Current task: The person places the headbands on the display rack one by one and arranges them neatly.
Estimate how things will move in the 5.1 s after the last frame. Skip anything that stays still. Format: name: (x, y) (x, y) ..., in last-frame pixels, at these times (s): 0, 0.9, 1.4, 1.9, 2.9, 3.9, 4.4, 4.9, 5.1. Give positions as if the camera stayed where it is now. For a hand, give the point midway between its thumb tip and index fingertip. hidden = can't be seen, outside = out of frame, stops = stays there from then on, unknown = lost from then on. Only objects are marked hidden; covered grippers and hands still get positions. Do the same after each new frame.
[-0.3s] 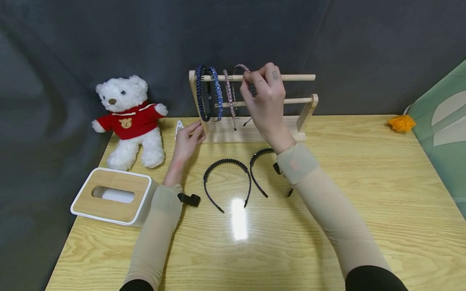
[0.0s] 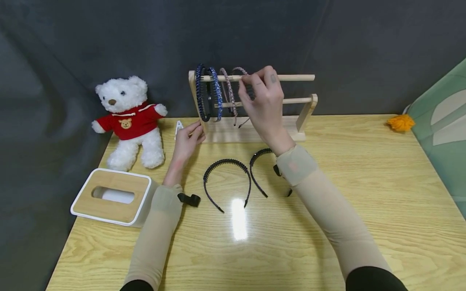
pink rhinestone headband: (241, 70) (248, 81) stops
dark sparkly toothed headband: (268, 150) (268, 150) (268, 150) (268, 150) (268, 150) (271, 150) (272, 150) (276, 145) (276, 144)
right hand: (248, 78) (263, 76) (277, 92) (288, 119) (285, 145) (282, 152) (283, 151) (287, 147) (288, 146)

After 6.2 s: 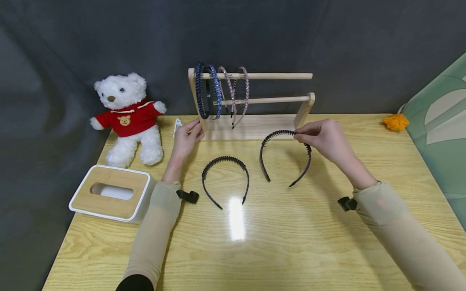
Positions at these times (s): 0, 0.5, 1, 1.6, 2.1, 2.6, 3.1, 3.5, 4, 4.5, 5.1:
dark sparkly toothed headband: (284, 133) (293, 122) (306, 108) (316, 94) (322, 81) (328, 72) (328, 59) (326, 51) (321, 45) (312, 44) (299, 48)
right hand: (299, 135) (311, 126) (326, 112) (337, 97) (345, 85) (353, 75) (355, 65) (354, 59) (347, 53) (335, 54) (319, 56)

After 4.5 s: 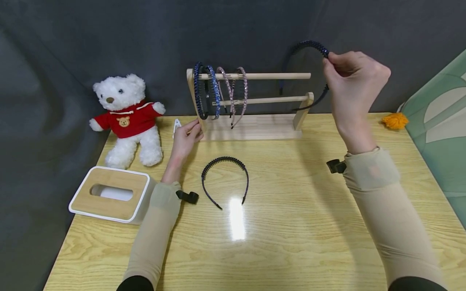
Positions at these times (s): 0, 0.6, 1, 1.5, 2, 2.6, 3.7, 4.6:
dark sparkly toothed headband: (310, 44) (297, 47) (285, 50) (272, 52) (260, 59) (254, 65) (255, 74) (257, 78)
right hand: (332, 53) (317, 56) (303, 59) (288, 64) (274, 72) (265, 79) (264, 77) (261, 101)

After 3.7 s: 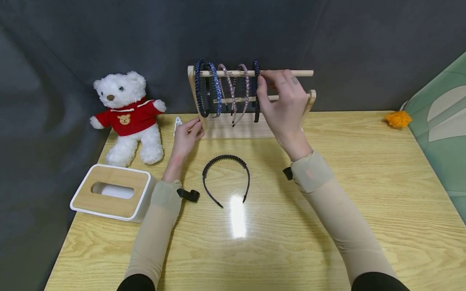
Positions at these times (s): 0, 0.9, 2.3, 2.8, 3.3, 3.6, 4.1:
right hand: (267, 74) (263, 99) (246, 146) (232, 153) (228, 157) stops

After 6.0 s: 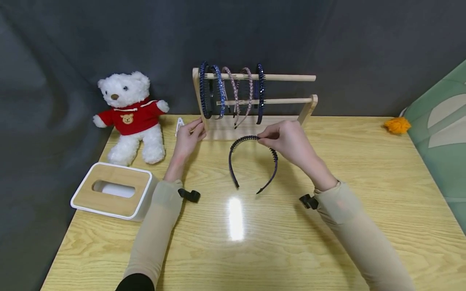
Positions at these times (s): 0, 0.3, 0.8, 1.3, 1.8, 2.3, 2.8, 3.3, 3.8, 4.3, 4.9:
black toothed headband: (251, 137) (258, 136) (272, 132) (283, 130) (297, 122) (305, 119) (314, 115) (328, 106) (336, 97) (344, 89) (350, 77)
right hand: (264, 140) (273, 138) (287, 135) (300, 133) (318, 127) (328, 123) (336, 118) (351, 109) (361, 102) (371, 95) (383, 84)

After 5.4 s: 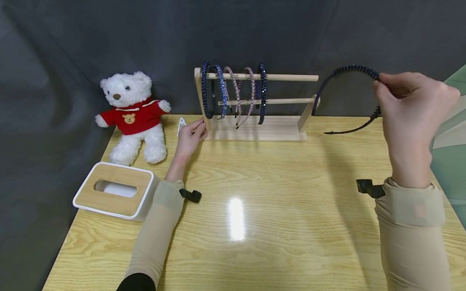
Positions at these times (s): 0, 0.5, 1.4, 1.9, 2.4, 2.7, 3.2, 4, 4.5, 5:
black toothed headband: (355, 69) (357, 58) (345, 52) (333, 50) (320, 51) (313, 50) (301, 53) (280, 56) (274, 63) (274, 66)
right hand: (389, 74) (392, 66) (373, 57) (356, 54) (342, 55) (334, 54) (320, 57) (299, 63) (290, 70) (288, 73)

